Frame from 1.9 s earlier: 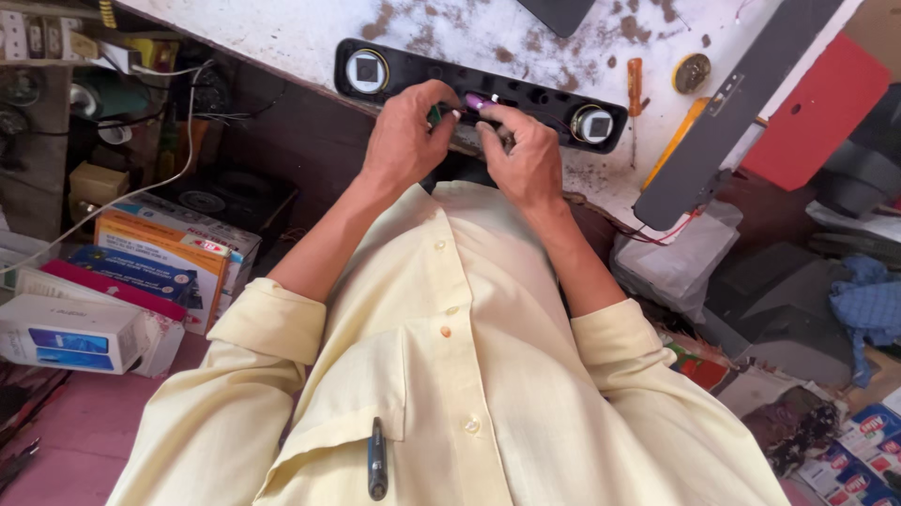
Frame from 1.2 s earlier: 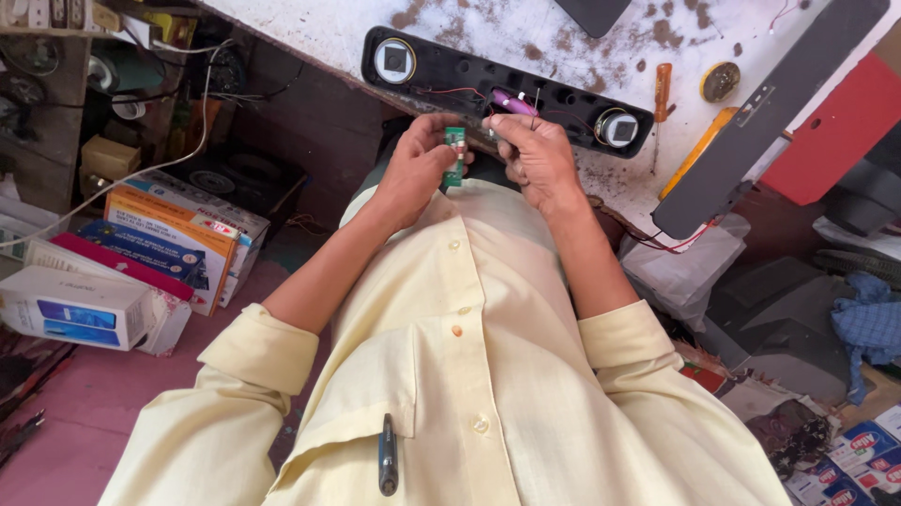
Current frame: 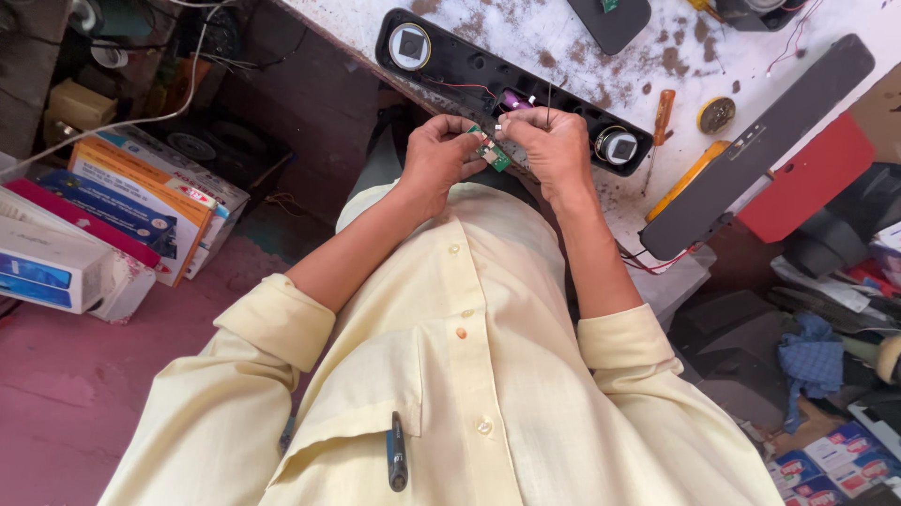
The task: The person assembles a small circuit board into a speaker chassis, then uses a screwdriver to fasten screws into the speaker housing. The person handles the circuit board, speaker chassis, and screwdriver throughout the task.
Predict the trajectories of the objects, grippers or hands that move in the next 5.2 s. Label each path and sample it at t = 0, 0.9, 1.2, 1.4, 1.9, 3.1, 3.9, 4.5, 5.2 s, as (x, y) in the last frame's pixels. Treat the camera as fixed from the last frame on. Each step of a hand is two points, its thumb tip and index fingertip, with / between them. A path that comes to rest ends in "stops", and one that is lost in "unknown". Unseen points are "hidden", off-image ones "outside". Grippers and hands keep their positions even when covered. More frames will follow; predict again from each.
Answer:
small thin dark screwdriver: (549, 101) hidden hidden hidden hidden (540, 162) (555, 133) (551, 143) (541, 168)
left hand: (481, 135)/(477, 130) (486, 133)/(487, 130) (490, 131)/(487, 128) (491, 131)/(488, 127) (483, 131)/(481, 125) (490, 137)/(483, 122) stops
right hand: (506, 122)/(504, 119) (499, 125)/(496, 129) (500, 128)/(501, 133) (499, 128)/(500, 132) (560, 114)/(559, 117) (512, 140)/(515, 126) (511, 132)/(514, 123) (515, 133)/(514, 123) (518, 143)/(511, 133)

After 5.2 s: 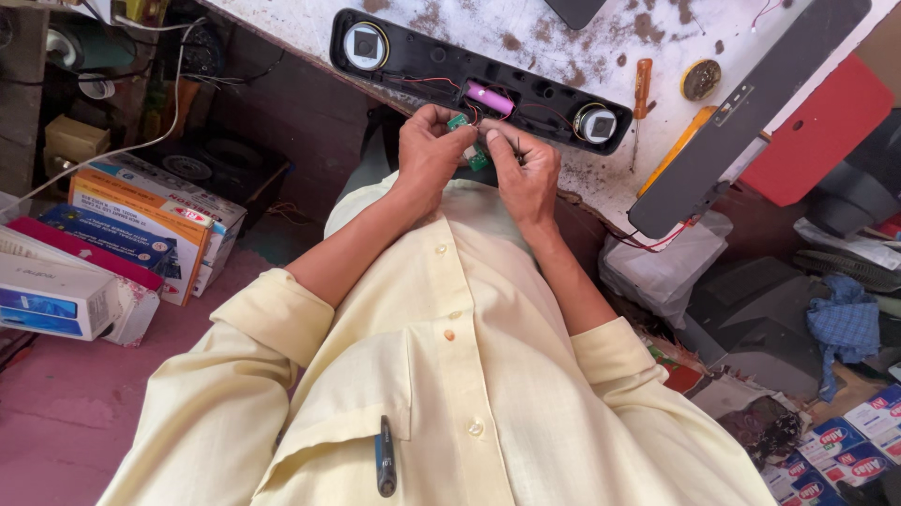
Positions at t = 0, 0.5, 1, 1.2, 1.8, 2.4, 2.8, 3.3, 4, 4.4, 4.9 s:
small green circuit board: (470, 145) (469, 145) (472, 141) (474, 141) (473, 143) (471, 140) (472, 136) (473, 133) (479, 135) (489, 135) (493, 135)
small thin dark screwdriver: (522, 157) (528, 121) (528, 127) (529, 130) (526, 132) (518, 155) (520, 125) (511, 166) (516, 167) (546, 167) (554, 167)
right hand: (495, 135)/(489, 125) (484, 127)/(480, 132) (485, 124)/(480, 126) (488, 126)/(483, 127) (487, 130)/(482, 138) (490, 131)/(489, 128) (498, 108)/(501, 100) (481, 157)/(488, 136) (486, 159)/(493, 137) (509, 153)/(506, 139) (525, 145)/(511, 138)

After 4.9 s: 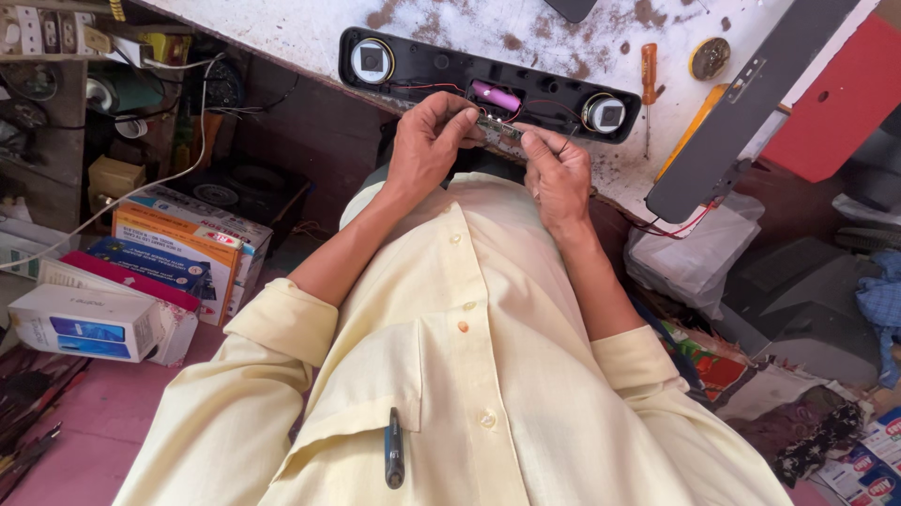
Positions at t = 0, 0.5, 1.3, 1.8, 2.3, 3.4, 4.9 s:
small thin dark screwdriver: (560, 153) (557, 158) (554, 136) hidden hidden (540, 126) (523, 119)
left hand: (472, 111)/(476, 115) (474, 117)/(472, 120) (480, 132)/(473, 127) stops
right hand: (529, 134)/(515, 129) (519, 147)/(511, 137) (530, 116)/(533, 104) (506, 102)/(516, 103) (496, 95)/(479, 87) (511, 117)/(500, 110) (492, 107)/(505, 95)

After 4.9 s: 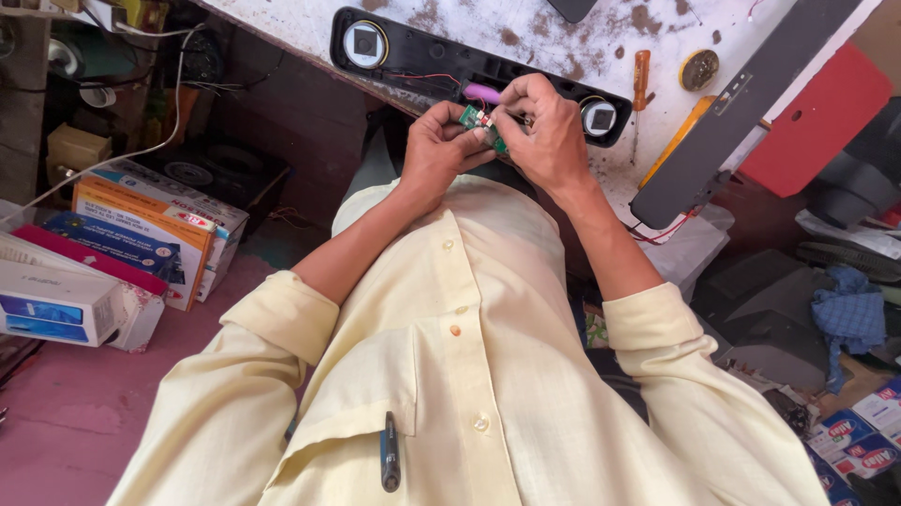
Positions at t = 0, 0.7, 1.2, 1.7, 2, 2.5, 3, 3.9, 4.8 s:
small green circuit board: (484, 126) (503, 98) (510, 96) (502, 105) (510, 112) (506, 112) (506, 112) (513, 110) (510, 128)
small thin dark screwdriver: (527, 121) (546, 136) (549, 146) (546, 152) (556, 153) (555, 137) (556, 140) (566, 130) (556, 178)
left hand: (481, 131)/(477, 123) (442, 97)/(443, 90) (434, 87)/(438, 74) (472, 102)/(474, 100) (486, 102)/(490, 95) (484, 98)/(485, 91) (476, 105)/(479, 91) (471, 124)/(480, 94) (483, 128)/(490, 118)
right hand: (497, 108)/(510, 96) (528, 118)/(531, 106) (533, 118)/(535, 101) (531, 126)/(533, 114) (531, 132)/(535, 118) (533, 119)/(537, 105) (534, 121)/(542, 119) (531, 132)/(543, 113) (532, 145)/(537, 136)

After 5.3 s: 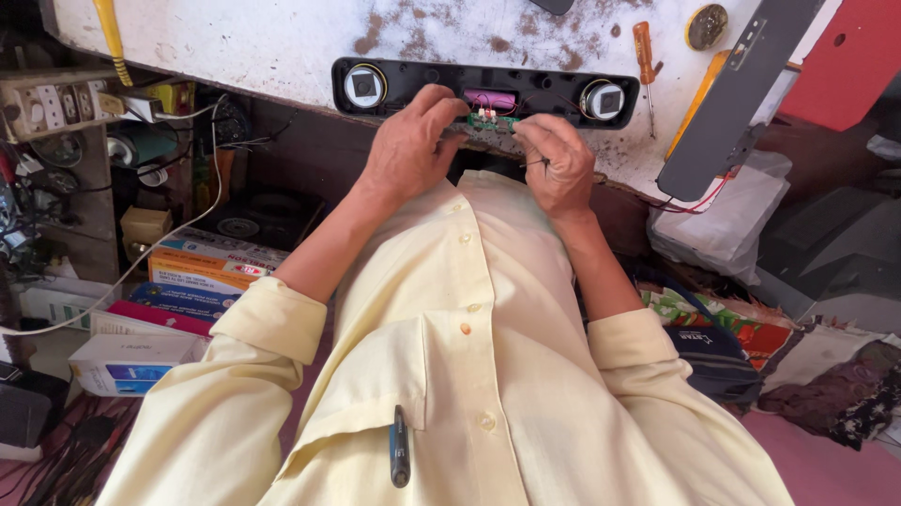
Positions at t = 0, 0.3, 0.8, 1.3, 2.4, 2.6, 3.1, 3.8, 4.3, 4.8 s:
small thin dark screwdriver: (543, 163) (547, 141) (541, 143) (528, 147) (566, 111) (539, 105) (517, 95) (520, 93) (580, 98) (536, 131)
left hand: (458, 138)/(463, 109) (446, 117)/(459, 86) (450, 108)/(451, 97) (433, 101)/(433, 94) (450, 121)/(471, 111) (452, 121)/(471, 109) (454, 120)/(469, 109) (451, 132)/(468, 115) (451, 130)/(467, 117) (455, 128)/(465, 122)
right hand: (517, 136)/(518, 126) (523, 115)/(526, 109) (521, 113)/(522, 103) (513, 120)/(511, 111) (537, 97)/(540, 89) (512, 105)/(512, 90) (508, 109)/(509, 89) (505, 99)/(511, 95) (555, 85)/(553, 80) (515, 115)/(514, 106)

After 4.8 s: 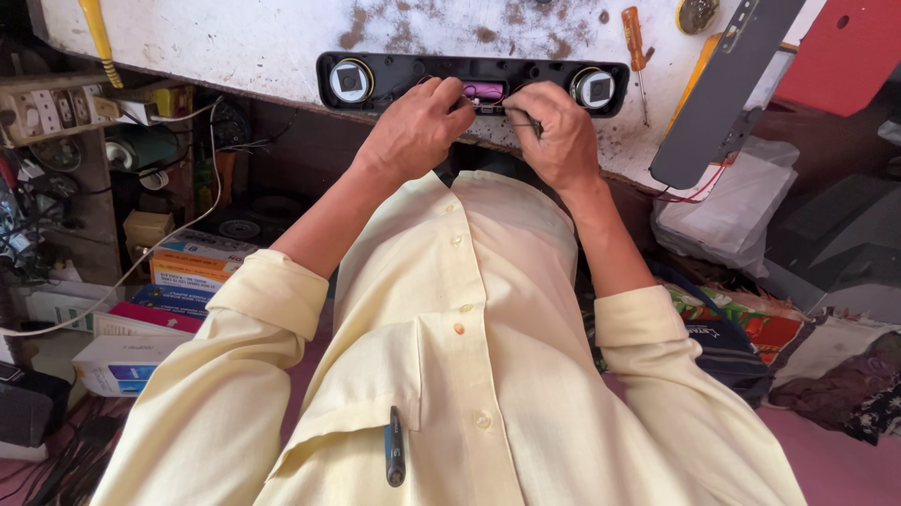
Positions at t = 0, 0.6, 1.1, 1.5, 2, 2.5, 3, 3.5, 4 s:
small green circuit board: (487, 110) (486, 107) (485, 104) (483, 104) (481, 106) (476, 110) (463, 109) (453, 108) (454, 106)
small thin dark screwdriver: (532, 126) (536, 107) (541, 90) (536, 96) (534, 102) (533, 101) (511, 121) (474, 140) (475, 143)
left hand: (450, 126)/(460, 119) (449, 114)/(463, 108) (446, 114)/(465, 106) (445, 115)/(464, 99) (443, 115)/(461, 106) (451, 115)/(452, 101) (417, 96)/(430, 85) (433, 117)/(450, 86) (433, 113)/(453, 88)
right hand: (510, 111)/(509, 102) (514, 104)/(511, 99) (509, 94)/(514, 90) (506, 98)/(512, 94) (504, 98)/(514, 97) (496, 104)/(515, 91) (484, 114)/(489, 104) (468, 119)/(470, 105) (467, 112)/(475, 102)

